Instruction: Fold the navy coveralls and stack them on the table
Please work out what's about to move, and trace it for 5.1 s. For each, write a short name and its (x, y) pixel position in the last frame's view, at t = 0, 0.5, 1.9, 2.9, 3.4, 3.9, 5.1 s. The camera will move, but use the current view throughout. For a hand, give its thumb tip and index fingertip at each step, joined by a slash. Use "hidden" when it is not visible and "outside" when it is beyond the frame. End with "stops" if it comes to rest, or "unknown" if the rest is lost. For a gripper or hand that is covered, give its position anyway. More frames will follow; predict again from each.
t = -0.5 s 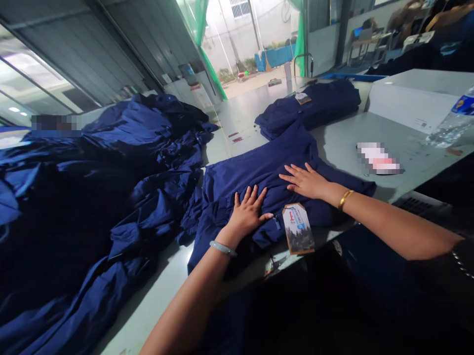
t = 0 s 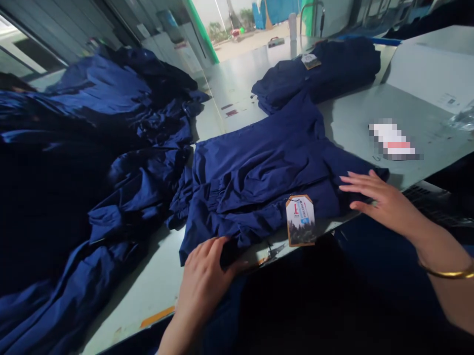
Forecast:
navy coveralls: (263, 177) (266, 179) (261, 190) (263, 180) (265, 180) (264, 177) (278, 186)
left hand: (238, 253)/(227, 241) (217, 257)/(229, 250) (260, 234)/(260, 220) (247, 182)/(245, 177) (238, 203)/(243, 186) (230, 209)/(237, 207) (222, 145)/(215, 139)
right hand: (347, 198)/(337, 189) (357, 204)/(349, 211) (273, 138)/(270, 141) (286, 164)/(278, 151) (320, 171)/(306, 171) (327, 179)/(302, 180) (260, 130)/(259, 126)

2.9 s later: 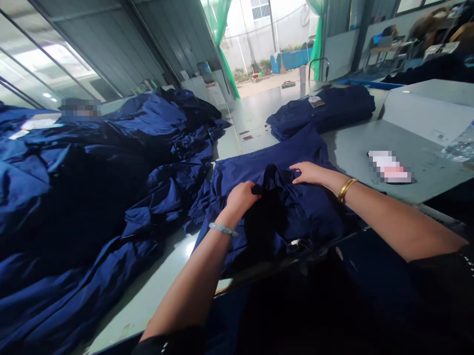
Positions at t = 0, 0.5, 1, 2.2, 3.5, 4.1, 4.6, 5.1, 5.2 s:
navy coveralls: (273, 195) (274, 195) (273, 192) (288, 207) (275, 206) (281, 214) (281, 214) (278, 217) (277, 217)
left hand: (258, 195)/(257, 191) (250, 212)/(256, 197) (242, 218)/(248, 217) (239, 163)/(233, 159) (187, 231)/(193, 229) (195, 276)/(204, 267) (225, 196)/(223, 184) (216, 200)/(212, 187) (220, 223)/(215, 201)
right hand: (293, 182)/(287, 171) (323, 188)/(311, 188) (330, 196)/(307, 196) (272, 153)/(271, 149) (353, 186)/(336, 185) (370, 223)/(345, 216) (325, 164)/(317, 156) (341, 156)/(336, 154) (339, 175)/(329, 164)

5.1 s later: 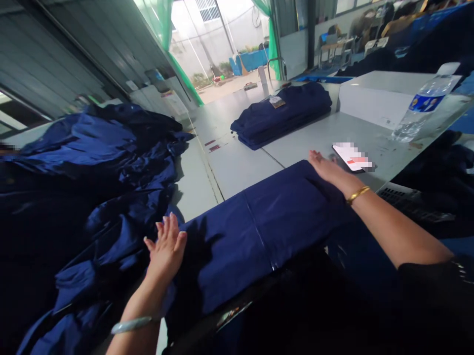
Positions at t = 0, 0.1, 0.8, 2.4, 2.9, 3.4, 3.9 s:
navy coveralls: (259, 229) (257, 230) (270, 225) (259, 213) (261, 213) (256, 213) (258, 210)
left hand: (180, 231)/(174, 216) (189, 258)/(178, 233) (222, 308)/(217, 280) (198, 198)/(200, 191) (174, 287)/(167, 278) (234, 213)/(228, 195) (245, 205)/(241, 194)
right hand: (307, 156)/(303, 153) (307, 177)/(297, 166) (327, 238)/(313, 225) (276, 158)/(279, 158) (307, 194)/(304, 179) (262, 193)/(250, 181) (251, 202)/(248, 196)

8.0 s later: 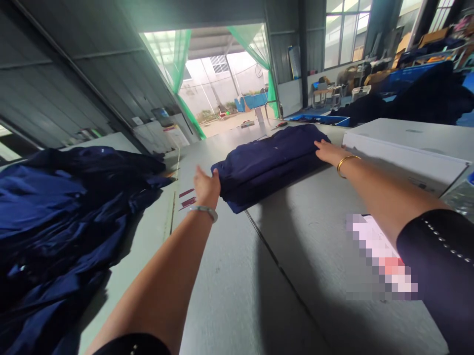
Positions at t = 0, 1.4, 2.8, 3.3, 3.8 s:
navy coveralls: (270, 153) (282, 149) stops
navy coveralls: hidden outside (210, 338) outside outside
left hand: (225, 168)/(219, 163) outside outside unknown
right hand: (319, 151)/(314, 142) outside (267, 238)/(269, 241) outside/(199, 328) (248, 256)/(245, 257)

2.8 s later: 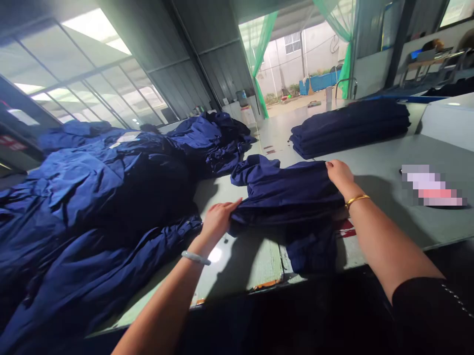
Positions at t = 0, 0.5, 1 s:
navy coveralls: (289, 195) (263, 206) (264, 197)
right hand: (327, 162)/(326, 169) (285, 200)/(283, 192) (317, 161)/(313, 165)

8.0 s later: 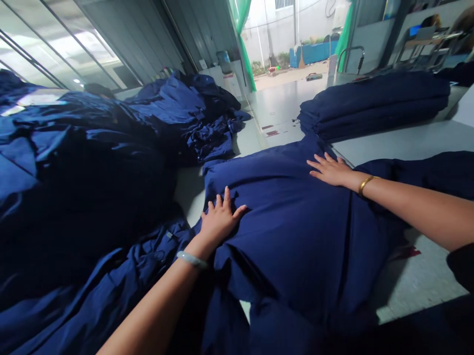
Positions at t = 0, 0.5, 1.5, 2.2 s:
navy coveralls: (296, 222) (306, 217) (251, 232) (297, 223)
left hand: (245, 204)/(227, 188) (263, 211)/(244, 197) (223, 233)/(216, 222) (213, 253)/(205, 233)
right hand: (308, 172)/(306, 161) (317, 164)/(314, 156) unknown

